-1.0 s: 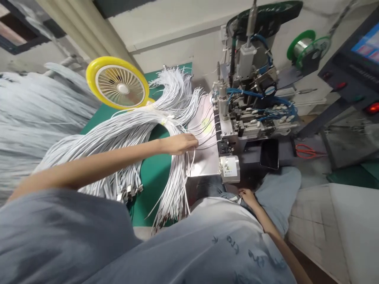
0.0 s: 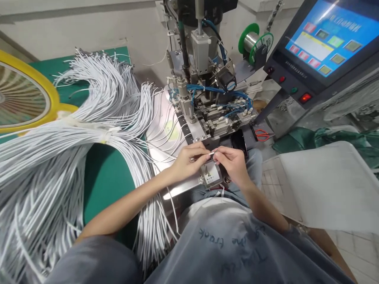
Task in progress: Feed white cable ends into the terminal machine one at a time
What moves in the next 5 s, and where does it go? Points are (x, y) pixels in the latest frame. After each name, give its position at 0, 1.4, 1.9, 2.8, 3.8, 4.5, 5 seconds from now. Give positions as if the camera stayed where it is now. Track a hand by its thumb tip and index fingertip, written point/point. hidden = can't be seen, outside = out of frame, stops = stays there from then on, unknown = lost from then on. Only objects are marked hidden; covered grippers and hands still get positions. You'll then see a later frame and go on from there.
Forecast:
white cable: (163, 152) (159, 153) (159, 152) (158, 162) (157, 165) (158, 166) (161, 157)
white cable: (172, 201) (172, 201) (172, 201) (172, 201) (172, 201) (162, 206) (154, 184)
left hand: (212, 156)/(214, 158) (207, 157)/(212, 161) (209, 159)/(213, 159) (199, 157)/(205, 155) (197, 158)/(204, 156) (185, 154)/(189, 157) (212, 161)/(210, 163)
right hand: (215, 153)/(211, 156) (213, 154)/(209, 156) (213, 152)/(210, 158) (209, 150)/(210, 153) (206, 150)/(210, 153) (179, 214)/(183, 220) (211, 169)/(214, 174)

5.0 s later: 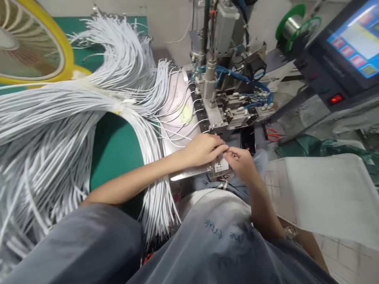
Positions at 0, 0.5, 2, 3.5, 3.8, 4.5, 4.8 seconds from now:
white cable: (178, 154) (176, 139) (173, 144) (174, 145) (173, 143) (174, 142) (178, 141)
white cable: hidden hidden hidden hidden hidden (172, 185) (180, 161)
left hand: (228, 147)/(224, 150) (224, 140)/(228, 143) (212, 142)/(213, 145) (207, 144)/(209, 146) (200, 139)/(201, 144) (199, 136)/(200, 142) (212, 141)/(208, 147)
right hand: (224, 155)/(226, 161) (235, 139)/(229, 139) (228, 138)/(224, 138) (219, 137)/(222, 143) (232, 142)/(230, 148) (176, 196)/(178, 199) (200, 170)/(201, 174)

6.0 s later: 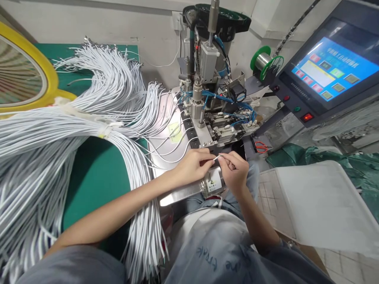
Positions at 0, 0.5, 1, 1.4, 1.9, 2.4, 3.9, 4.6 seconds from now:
white cable: (161, 168) (160, 167) (161, 169) (162, 170) (163, 169) (163, 169) (162, 158) (170, 156)
white cable: hidden hidden hidden hidden hidden hidden (161, 188) (164, 179)
left hand: (214, 160)/(219, 163) (213, 162)/(216, 165) (211, 161)/(211, 163) (206, 159)/(208, 161) (203, 160)/(207, 163) (202, 162)/(209, 161) (189, 158)/(191, 160) (220, 178)/(216, 179)
right hand: (220, 157)/(216, 157) (218, 158)/(213, 160) (218, 156)/(218, 166) (217, 157)/(219, 168) (217, 155)/(214, 157) (214, 157)/(214, 160) (174, 204)/(169, 206) (191, 194)/(194, 197)

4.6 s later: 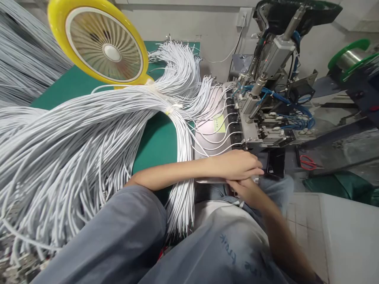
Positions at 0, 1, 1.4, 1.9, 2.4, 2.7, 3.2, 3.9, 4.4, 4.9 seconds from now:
white cable: (206, 156) (232, 140) (232, 139) (225, 142) (218, 144) (217, 142) (218, 140) (218, 141) stops
left hand: (262, 171)/(254, 172) (264, 158)/(266, 163) (267, 160)/(267, 164) (254, 156)/(256, 159) (240, 153)/(240, 156) (239, 155)/(242, 156) (237, 155)/(247, 154) (239, 154)/(246, 155) (240, 154)/(245, 154) (233, 152)/(232, 157)
right hand: (227, 177)/(228, 181) (271, 157)/(263, 159) (270, 157)/(261, 159) (266, 156)/(260, 160) (259, 154)/(254, 154) (253, 151)/(251, 154) (253, 152)/(252, 155) (252, 151)/(251, 155) (251, 150)/(251, 154) (264, 152)/(265, 161)

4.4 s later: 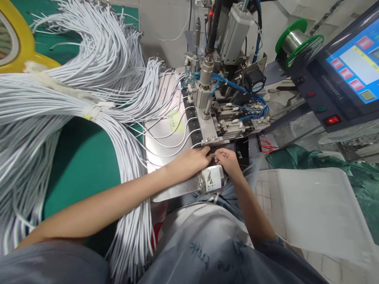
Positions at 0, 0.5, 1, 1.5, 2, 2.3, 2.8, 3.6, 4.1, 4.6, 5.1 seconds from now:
white cable: hidden hidden (151, 214) (156, 202) (158, 177) (159, 165) (156, 164) (159, 161) (161, 160) stops
left hand: (203, 159)/(209, 157) (193, 159)/(195, 164) (190, 153)/(192, 156) (191, 153)/(192, 157) (220, 177)/(215, 173) (207, 161)/(213, 164) (216, 160)/(219, 164) (207, 161)/(213, 160) (209, 161)/(207, 163) (200, 160)/(211, 154) (200, 159)/(210, 155)
right hand: (213, 152)/(215, 155) (226, 153)/(228, 162) (148, 230)/(155, 235) (170, 212)/(165, 217) (214, 175)/(213, 183) (221, 159)/(218, 157) (220, 158)/(217, 156) (222, 159)/(228, 175) (222, 156)/(217, 160) (216, 153)/(215, 156) (215, 152)/(215, 155)

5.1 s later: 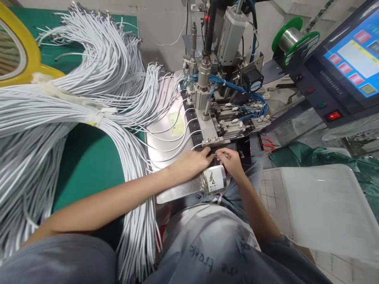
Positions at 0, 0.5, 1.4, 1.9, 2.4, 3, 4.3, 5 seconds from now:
white cable: (165, 161) (158, 161) (161, 167) (163, 151) stops
white cable: hidden hidden (160, 187) (156, 163) (157, 162) (157, 162) (161, 161) (162, 162)
left hand: (202, 160)/(211, 155) (194, 158)/(193, 164) (202, 162)/(201, 164) (208, 158)/(212, 162) (209, 158)/(220, 159) (209, 158)/(212, 158) (201, 160)/(213, 154) (203, 159)/(210, 155)
right hand: (216, 153)/(216, 155) (225, 154)/(225, 159) (175, 199)/(175, 205) (217, 157)/(219, 152) (220, 155)/(216, 158) (220, 157)/(217, 167) (217, 154)/(216, 157) (214, 152)/(216, 154)

